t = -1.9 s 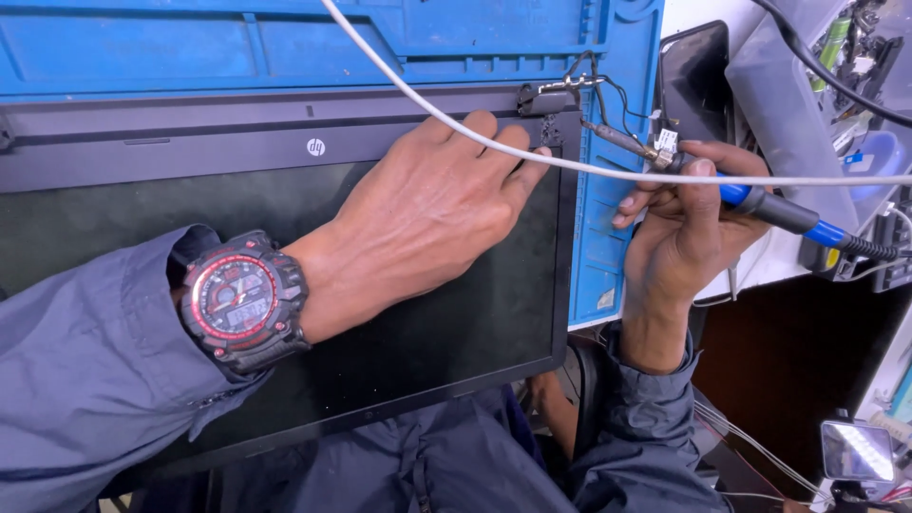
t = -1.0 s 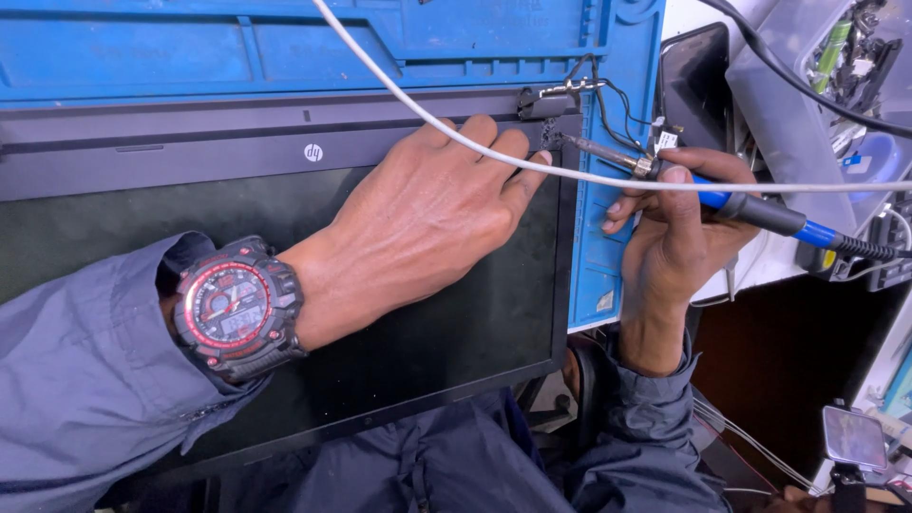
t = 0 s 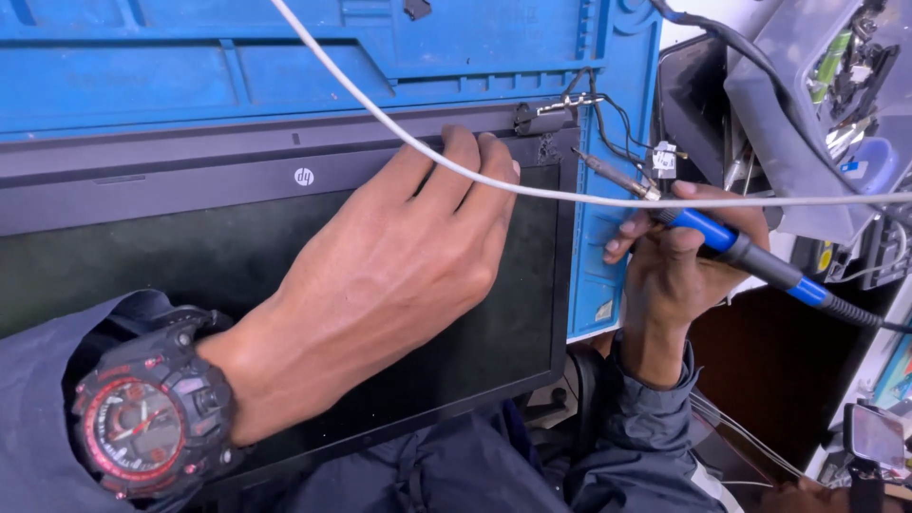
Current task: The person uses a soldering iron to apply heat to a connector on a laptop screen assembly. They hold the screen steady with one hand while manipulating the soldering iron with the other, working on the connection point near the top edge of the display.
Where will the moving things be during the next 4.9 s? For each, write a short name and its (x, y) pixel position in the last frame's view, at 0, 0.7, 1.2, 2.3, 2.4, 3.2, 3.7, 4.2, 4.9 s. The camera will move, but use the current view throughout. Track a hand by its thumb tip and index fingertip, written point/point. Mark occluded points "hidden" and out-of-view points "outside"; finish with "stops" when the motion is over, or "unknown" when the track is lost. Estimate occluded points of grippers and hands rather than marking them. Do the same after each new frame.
blue soldering iron: (708, 232) (688, 244) (684, 242) (711, 222) stops
left hand: (473, 208)/(492, 158) (460, 204)/(470, 158) (463, 203)/(470, 153) (457, 202)/(464, 165) stops
right hand: (689, 240)/(690, 200) (637, 221)/(658, 211) (630, 216)/(653, 209) (676, 192)/(673, 186) (673, 190)/(671, 184) (675, 189)/(670, 183) (676, 191)/(669, 181) (670, 192)/(668, 181) (678, 186)/(669, 179)

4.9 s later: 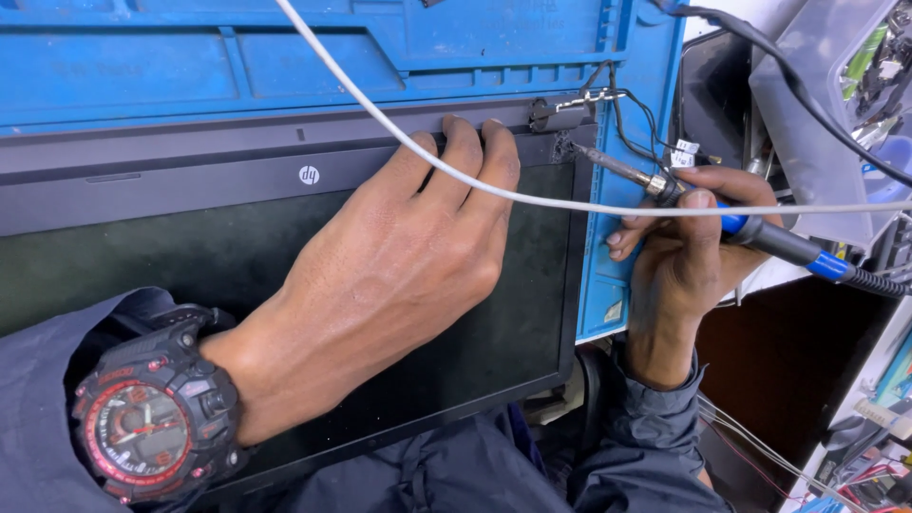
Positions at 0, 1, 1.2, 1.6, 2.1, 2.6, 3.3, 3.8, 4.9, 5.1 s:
blue soldering iron: (730, 222) (724, 214) (743, 223) (757, 241) (767, 254) (760, 251) (702, 191) (679, 166) (768, 266) (769, 258)
left hand: (473, 202)/(479, 162) (476, 201)/(482, 162) (473, 198)/(491, 155) (536, 236)/(571, 136) (536, 249)/(571, 159) (414, 462)/(391, 485) outside outside outside outside
right hand: (698, 189)/(687, 180) (693, 199)/(680, 173) (710, 194)/(700, 181) (729, 211)/(711, 193) (747, 223)/(733, 204) (734, 227)/(725, 209) (662, 202)/(631, 196) (703, 177)/(661, 159) (744, 244)/(720, 235) (743, 242)/(718, 230)

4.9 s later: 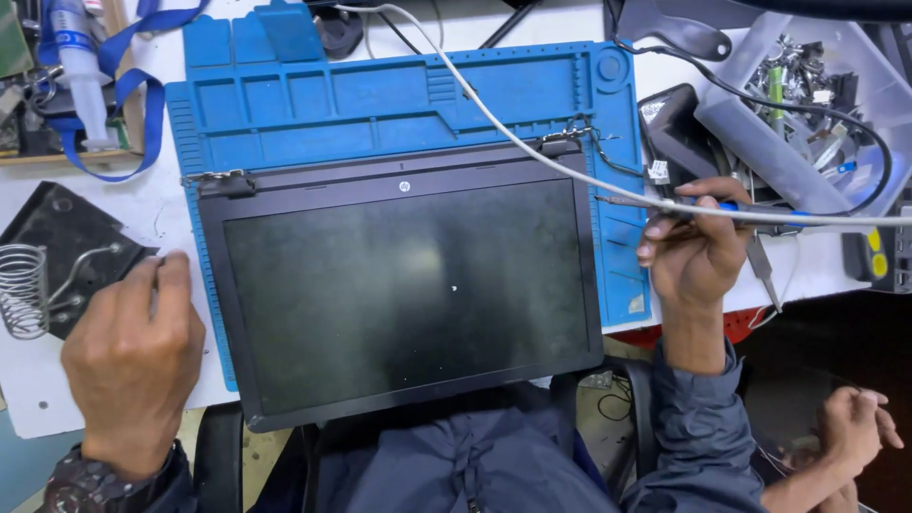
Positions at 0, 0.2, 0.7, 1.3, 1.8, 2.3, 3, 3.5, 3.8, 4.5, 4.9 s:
blue soldering iron: (724, 212) (720, 205) (706, 189) (643, 184) (628, 193) (620, 195) (615, 198) (612, 198) (630, 186) (655, 199) (634, 196)
small black plastic piece: (160, 259) (205, 254) (498, 204) (496, 181) (495, 188) (492, 192) (489, 197) (486, 196) (484, 195) (480, 190) (477, 189)
left hand: (178, 259)/(174, 259) (182, 276)/(214, 258) (483, 203)/(487, 198) (485, 174)/(495, 170) (486, 178)/(493, 173) (475, 172)/(489, 165) (478, 172)/(489, 165) (473, 168)/(482, 162) (475, 167)/(477, 162) (468, 167)/(473, 160) (463, 167)/(466, 158)
right hand: (699, 199)/(683, 197) (695, 196)/(680, 193) (677, 182)/(661, 179) (617, 191)/(608, 178) (595, 197)/(599, 182) (586, 202)/(588, 183) (582, 210)/(585, 188) (580, 208)/(581, 185) (605, 199)/(603, 182) (630, 203)/(634, 187) (612, 210)/(613, 191)

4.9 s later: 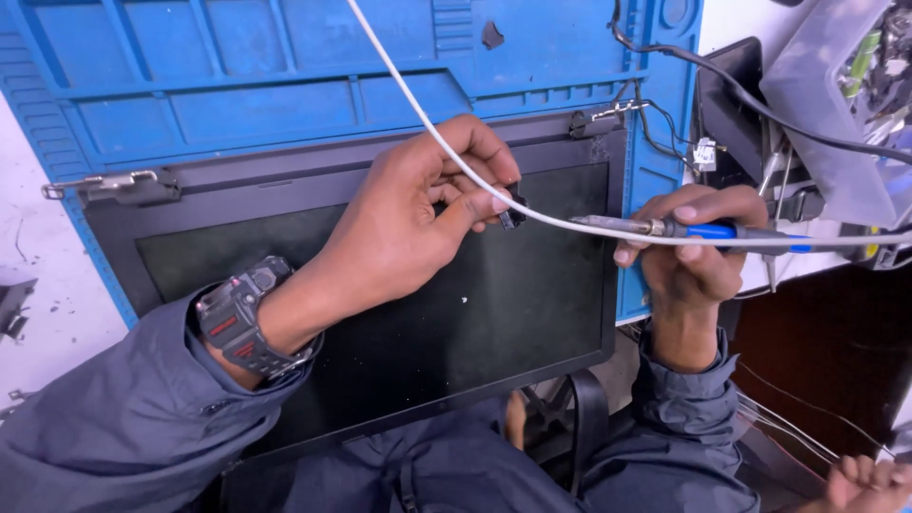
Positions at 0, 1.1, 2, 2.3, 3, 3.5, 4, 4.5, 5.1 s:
blue soldering iron: (711, 232) (708, 240) (694, 279) (692, 278) (685, 281) (682, 283) (680, 283) stops
small black plastic piece: (513, 211) (515, 229) stops
left hand: (506, 194)/(513, 183) (505, 211)/(515, 206) (512, 206)/(529, 190) (513, 206)/(529, 188) (510, 203)/(529, 186) (505, 203)/(527, 184) (505, 202)/(526, 188) stops
right hand: (679, 246)/(681, 219) (670, 243)/(678, 220) (641, 278)/(653, 254) (637, 276)/(649, 253) (632, 280)/(644, 255) stops

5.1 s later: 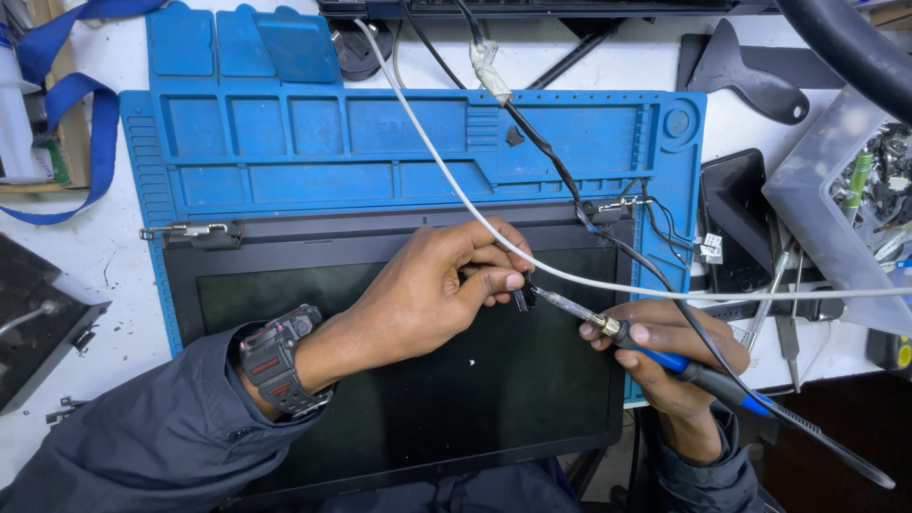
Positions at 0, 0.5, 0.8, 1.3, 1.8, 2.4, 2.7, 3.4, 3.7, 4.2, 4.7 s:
blue soldering iron: (670, 362) (670, 362) (670, 361) (689, 354) (759, 311) (755, 302) (743, 307) (748, 309) (741, 305) (724, 304) (720, 301)
left hand: (511, 270)/(530, 265) (512, 272)/(528, 267) (509, 271)/(530, 265) (510, 275)/(529, 268) (525, 284)/(527, 269) stops
right hand: (623, 352)/(636, 330) (621, 352)/(634, 330) (621, 353)/(633, 329) (641, 345)/(652, 323) (730, 301)/(730, 284) (725, 286)/(741, 287) (712, 285)/(724, 275) (703, 292)/(724, 285) (695, 300)/(720, 276) (692, 290)/(707, 282) (687, 284)/(698, 277)

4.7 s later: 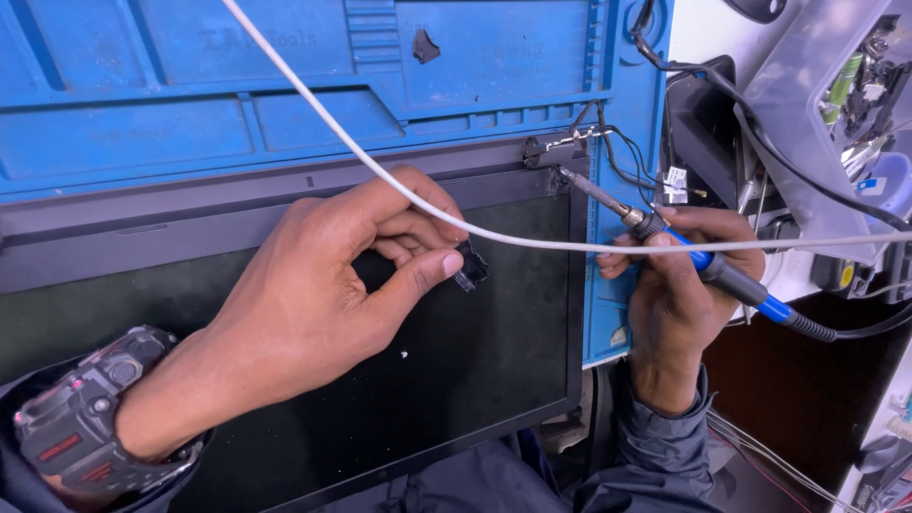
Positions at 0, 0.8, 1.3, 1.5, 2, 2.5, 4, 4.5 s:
right hand: (656, 237)/(666, 225) (660, 241)/(672, 227) (658, 247)/(680, 232) (652, 248)/(676, 232) (659, 242)/(672, 225) (662, 240)/(677, 222) (640, 254)/(660, 236) (652, 245)/(673, 222)

